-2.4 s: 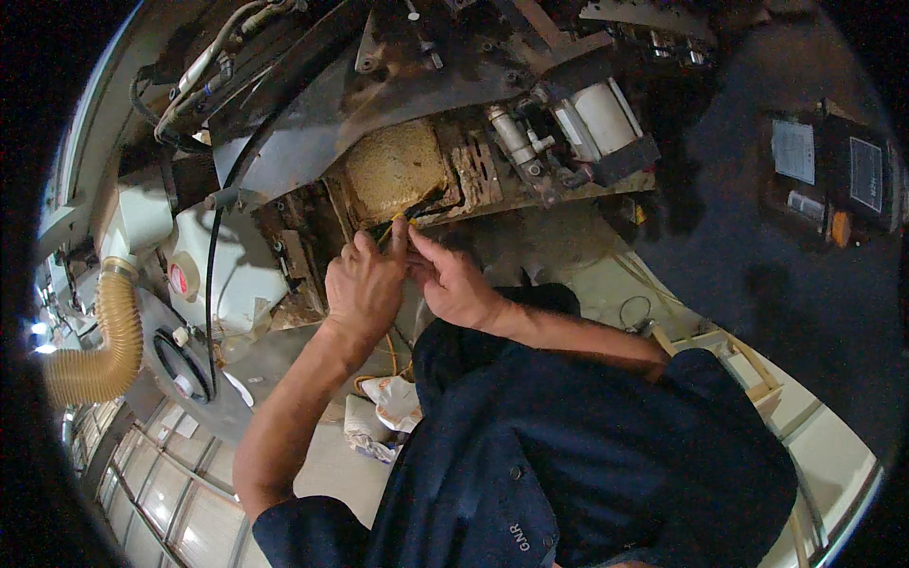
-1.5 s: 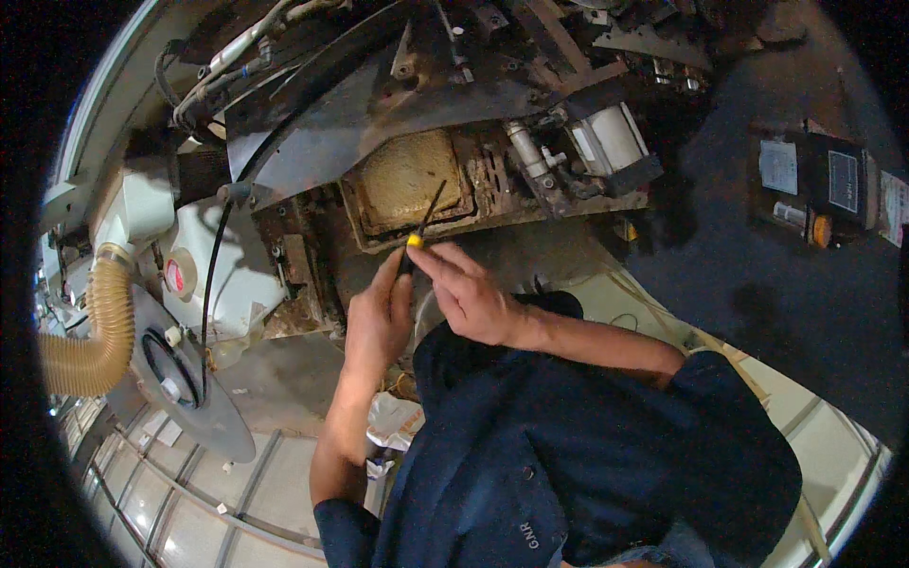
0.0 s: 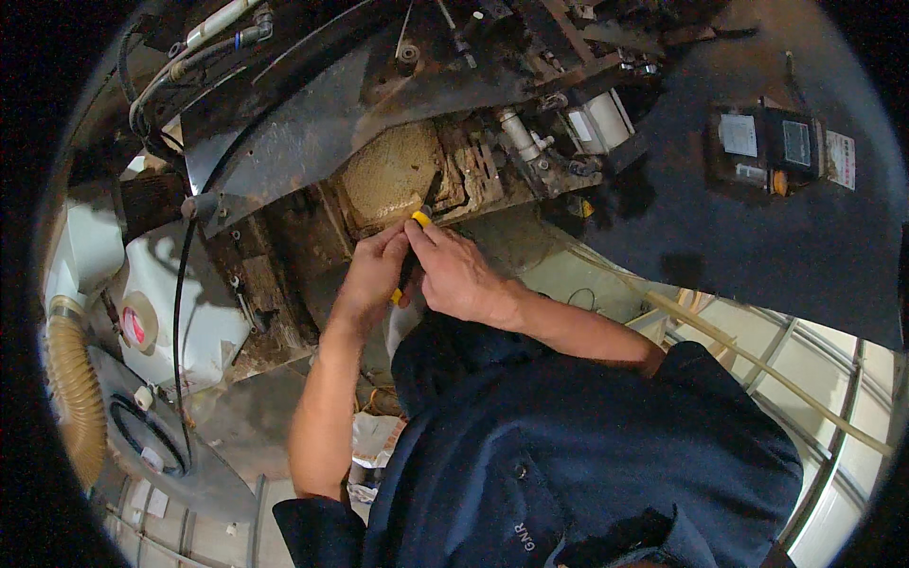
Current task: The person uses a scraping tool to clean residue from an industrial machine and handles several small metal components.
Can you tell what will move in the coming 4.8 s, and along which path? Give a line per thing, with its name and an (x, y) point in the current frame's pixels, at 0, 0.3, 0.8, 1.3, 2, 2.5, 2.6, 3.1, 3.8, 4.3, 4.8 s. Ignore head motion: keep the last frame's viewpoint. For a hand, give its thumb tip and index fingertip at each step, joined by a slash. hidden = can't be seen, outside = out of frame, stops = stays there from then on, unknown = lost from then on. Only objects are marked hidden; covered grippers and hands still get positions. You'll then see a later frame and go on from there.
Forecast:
yellow and black utility knife: (419, 224) (407, 222) (405, 230) (442, 225) (464, 230) (466, 230) (467, 228) (471, 242) (457, 240) (460, 222) (452, 216)
left hand: (407, 229)/(422, 223) (388, 227)/(406, 235) (381, 236)/(400, 244) (425, 232)/(445, 230) (457, 241)/(471, 228) (458, 241)/(472, 234) (457, 241)/(473, 233) (460, 255)/(476, 247) (460, 264)/(445, 242) (469, 240)/(450, 221) (456, 239)/(445, 215)
right hand: (428, 271)/(415, 221) (417, 270)/(404, 221) (413, 280)/(400, 229) (465, 264)/(439, 223) (499, 263)/(466, 236) (497, 262)/(471, 237) (498, 265)/(475, 240) (505, 270)/(480, 250) (499, 275)/(474, 253) (491, 250)/(474, 232) (462, 219)/(469, 225)

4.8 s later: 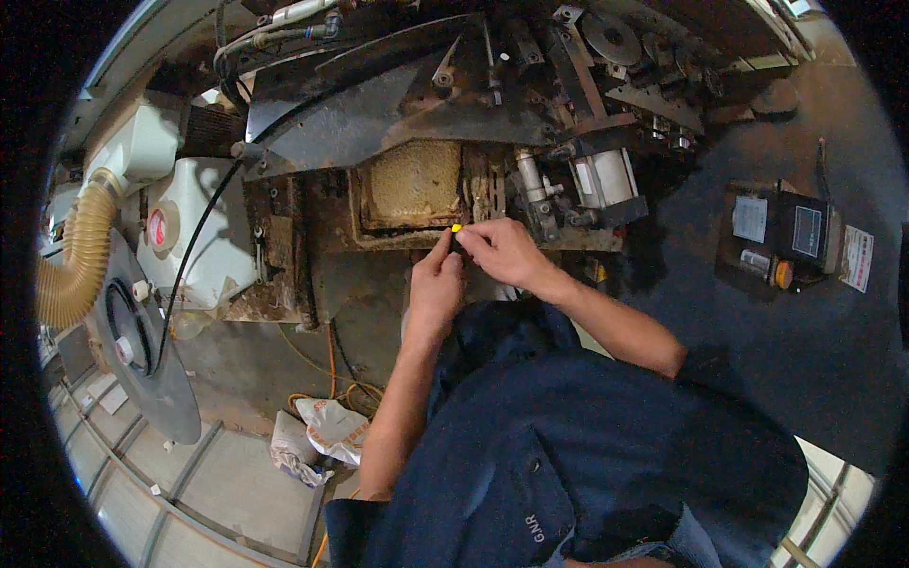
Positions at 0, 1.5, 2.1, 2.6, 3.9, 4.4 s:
yellow and black utility knife: (456, 233) (463, 229) (437, 224) (453, 234) (408, 256) hidden
lump of brownish glue residue: hidden hidden (449, 184) (458, 175) (363, 154) hidden
left hand: (453, 254)/(452, 231) (478, 252)/(465, 248) (460, 245)/(449, 247) (460, 253)/(463, 256) (432, 290)/(404, 264) unknown
right hand: (461, 236)/(469, 246) (483, 210)/(481, 189) (486, 203)/(480, 182) (475, 184)/(466, 168) (402, 163)/(380, 132) (678, 85)/(775, 54)

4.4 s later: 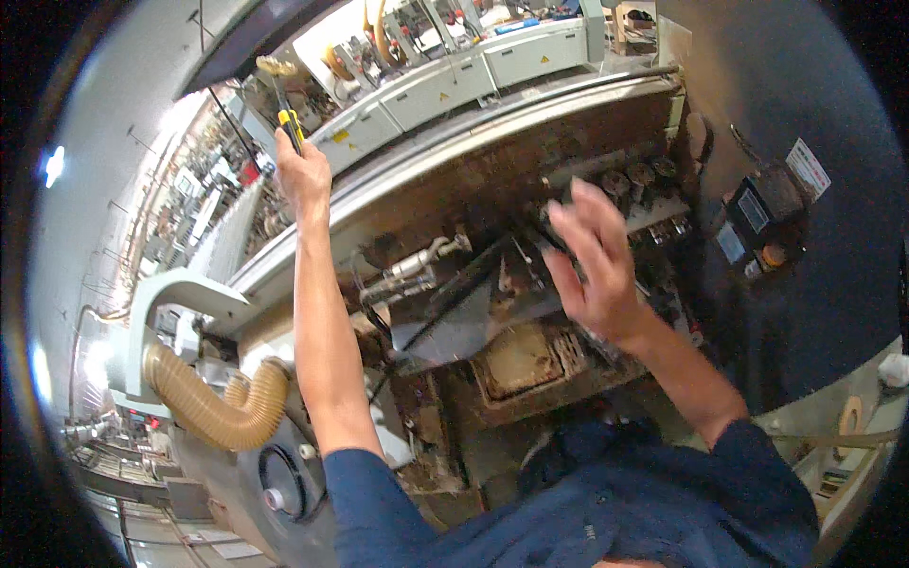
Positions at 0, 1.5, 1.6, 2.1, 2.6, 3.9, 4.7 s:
yellow and black utility knife: (290, 124) (510, 433) (510, 433) (501, 431) (502, 429) (502, 427) (490, 429)
left hand: (302, 140)/(290, 128) (515, 449)/(513, 441) (516, 449)/(513, 441) (507, 450)/(501, 439) (509, 448)/(507, 438) (509, 446)/(506, 435) (499, 442)/(491, 431)
right hand: (557, 249)/(561, 208) (550, 362)/(552, 361) (549, 360)/(550, 358) (551, 362)/(552, 357) (553, 356)/(555, 350) (559, 357)/(558, 352) (435, 54)/(442, 54)

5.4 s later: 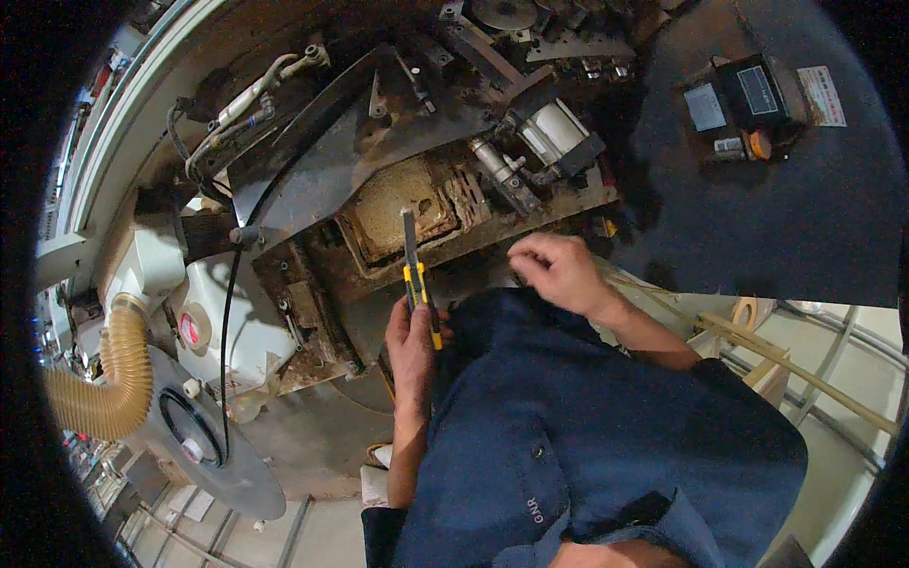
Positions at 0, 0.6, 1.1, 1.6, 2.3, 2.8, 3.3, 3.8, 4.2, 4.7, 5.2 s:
yellow and black utility knife: (415, 280) (492, 242) (519, 263) (501, 264) (493, 286) (481, 284) (432, 269) (419, 251) (419, 241) (433, 245) (450, 251)
left hand: (421, 304)/(425, 295) (422, 236)/(416, 231) (413, 215)/(409, 203) unknown
right hand: (515, 260)/(516, 252) (495, 252)/(487, 253) (523, 273)/(514, 275) (509, 274)/(499, 272) (502, 301)/(492, 284) (506, 309)/(486, 276) (458, 297)/(440, 261) (438, 263)/(429, 237) (439, 243)/(434, 232) (449, 253)/(444, 240) (458, 253)/(457, 238)

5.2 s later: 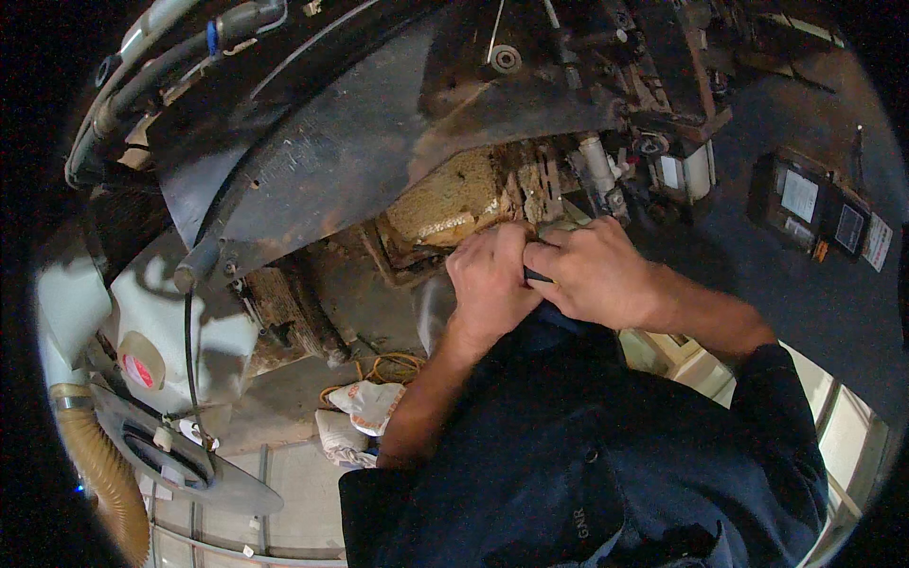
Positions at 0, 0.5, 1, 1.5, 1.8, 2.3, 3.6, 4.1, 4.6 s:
yellow and black utility knife: (527, 273) (470, 246) (560, 261) (515, 238) (544, 237) (548, 243) (558, 237) (559, 229) (555, 222)
left hand: (543, 264)/(526, 232) (558, 262)/(537, 243) (583, 254)/(561, 234) (592, 253)/(587, 224) (467, 226)/(470, 200) (463, 211)/(465, 205) (448, 209)/(451, 191) (439, 209)/(445, 184) (441, 210)/(439, 186)
right hand: (540, 279)/(541, 259) (553, 286)/(547, 267) (574, 274)/(568, 255) (597, 276)/(588, 251) (596, 271)/(579, 241) (585, 276)/(576, 249) (594, 264)/(583, 238) (590, 257)/(582, 229) (583, 249)/(578, 229)

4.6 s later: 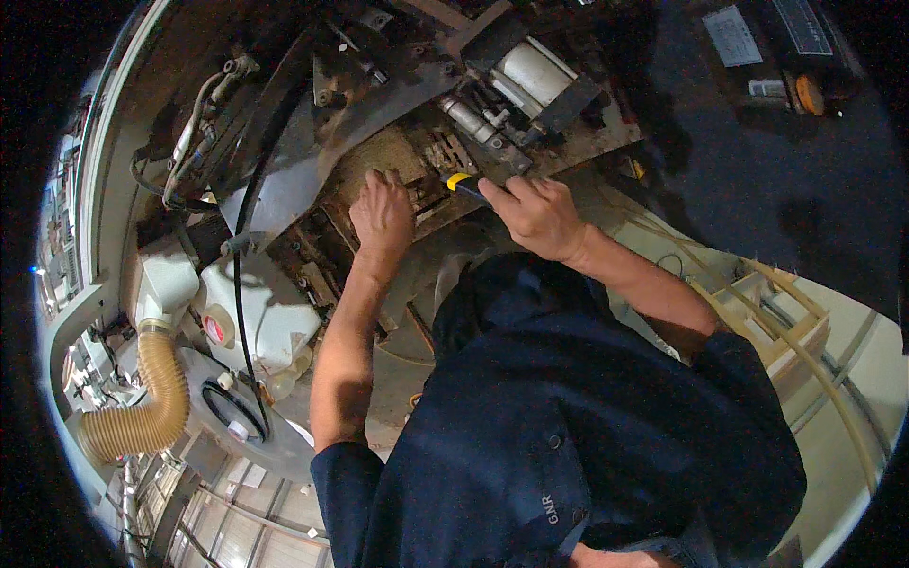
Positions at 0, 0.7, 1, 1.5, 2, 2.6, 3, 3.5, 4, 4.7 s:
yellow and black utility knife: (462, 183) (473, 199) (470, 190) (453, 177) (472, 181) (488, 219) (428, 265) (417, 305) (398, 272) (408, 254)
left hand: (392, 199)/(388, 182) (471, 207)/(504, 210) (457, 180)/(487, 179) (440, 156)/(469, 150) (467, 157)/(489, 156) (481, 197)/(495, 199) (427, 247)/(441, 241) (412, 291)/(421, 284) (398, 256)/(407, 255) (411, 257)/(415, 244)
right hand: (508, 204)/(487, 184) (503, 230)/(498, 201) (478, 206)/(485, 182) (457, 174)/(488, 177) (474, 171)/(487, 192) (500, 206)/(500, 208) (459, 216)/(477, 212) (419, 191)/(424, 179) unknown

